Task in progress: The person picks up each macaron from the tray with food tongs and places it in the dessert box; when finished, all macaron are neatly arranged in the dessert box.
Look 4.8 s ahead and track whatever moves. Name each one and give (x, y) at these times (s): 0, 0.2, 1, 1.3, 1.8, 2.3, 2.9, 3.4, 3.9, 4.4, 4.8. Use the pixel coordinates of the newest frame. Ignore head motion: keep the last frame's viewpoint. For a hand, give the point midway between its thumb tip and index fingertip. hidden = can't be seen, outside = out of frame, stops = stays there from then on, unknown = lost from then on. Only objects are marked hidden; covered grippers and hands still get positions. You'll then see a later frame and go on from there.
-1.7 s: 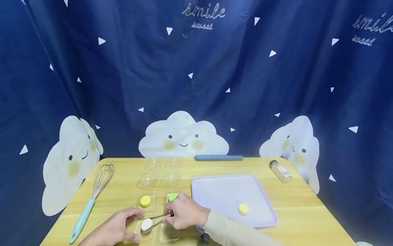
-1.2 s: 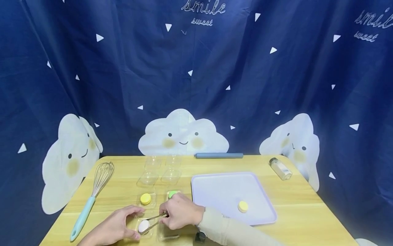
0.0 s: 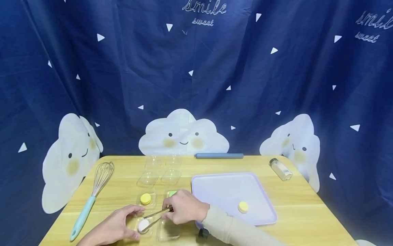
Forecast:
metal food tongs: (155, 218) (155, 218) (161, 208) (165, 199) (183, 185) (211, 180) (238, 186) (250, 198) (256, 205) stops
left hand: (142, 223) (141, 224) (144, 220) (145, 219) (148, 207) (160, 209) (163, 224) (164, 226) (167, 225) stops
right hand: (162, 216) (162, 216) (167, 207) (170, 201) (187, 187) (214, 183) (242, 189) (253, 201) (260, 207) (260, 209) (259, 210)

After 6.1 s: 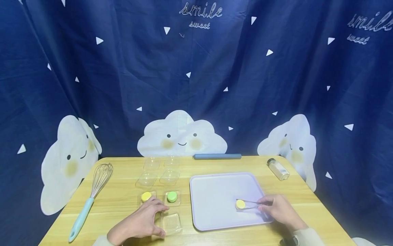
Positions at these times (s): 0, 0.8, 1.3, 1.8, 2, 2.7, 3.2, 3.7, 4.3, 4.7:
metal food tongs: (254, 204) (248, 193) (237, 182) (220, 179) (211, 185) (191, 207) (186, 213) (184, 216) stops
yellow macaron: (241, 204) (235, 191) (224, 179) (206, 177) (197, 182) (176, 208) (173, 217) (172, 221) stops
right hand: (258, 207) (251, 195) (240, 185) (222, 183) (214, 188) (193, 209) (189, 215) (187, 218) stops

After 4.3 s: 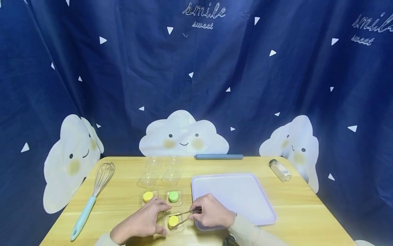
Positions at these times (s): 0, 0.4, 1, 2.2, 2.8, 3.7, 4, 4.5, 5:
metal food tongs: (185, 216) (185, 216) (186, 215) (238, 168) (270, 176) (275, 187) (274, 187) (274, 188) (274, 191)
left hand: (169, 222) (169, 222) (169, 222) (167, 207) (159, 193) (159, 194) (159, 194) (160, 194) (157, 191)
right hand: (189, 217) (189, 218) (190, 215) (241, 170) (274, 178) (279, 188) (278, 188) (277, 190) (276, 183)

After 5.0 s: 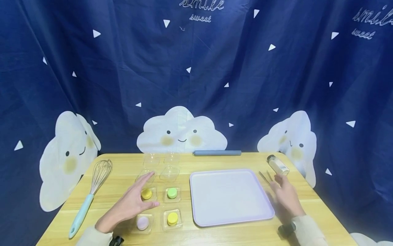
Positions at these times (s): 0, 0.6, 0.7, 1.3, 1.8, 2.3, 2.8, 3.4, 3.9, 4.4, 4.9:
clear plastic dessert box lid: (151, 159) (151, 159) (151, 159) (151, 159) (151, 159) (151, 157) (151, 156) (151, 156) (151, 154) stops
left hand: (156, 188) (140, 167) (137, 163) (137, 154) (140, 151) (143, 153) (146, 155) (147, 156) (147, 158) (145, 155) (144, 155)
right hand: (274, 178) (250, 147) (241, 143) (182, 138) (160, 143) (157, 152) (156, 156) (155, 157) (155, 155) (153, 153) (151, 151)

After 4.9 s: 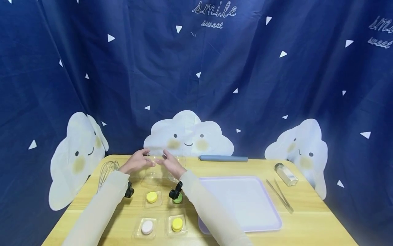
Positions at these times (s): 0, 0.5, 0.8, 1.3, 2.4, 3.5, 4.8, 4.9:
clear plastic dessert box lid: (156, 154) (159, 151) (163, 153) (162, 162) (155, 181) (153, 193) (151, 196) (151, 196)
left hand: (150, 157) (154, 152) (158, 152) (163, 157) (151, 184) (148, 197) (146, 201) (146, 201)
right hand: (158, 154) (165, 148) (170, 149) (167, 159) (157, 182) (155, 196) stops

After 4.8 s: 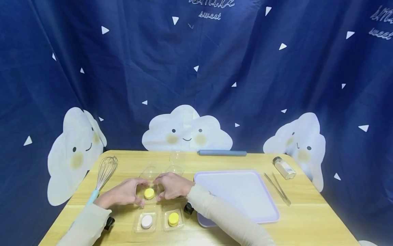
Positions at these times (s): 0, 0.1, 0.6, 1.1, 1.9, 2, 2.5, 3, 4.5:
left hand: (145, 195) (145, 195) (145, 195) (145, 188) (154, 159) (157, 157) (165, 144) (171, 145) (176, 157)
right hand: (153, 193) (154, 193) (154, 193) (153, 190) (155, 161) (157, 157) (172, 144) (182, 141) (182, 154)

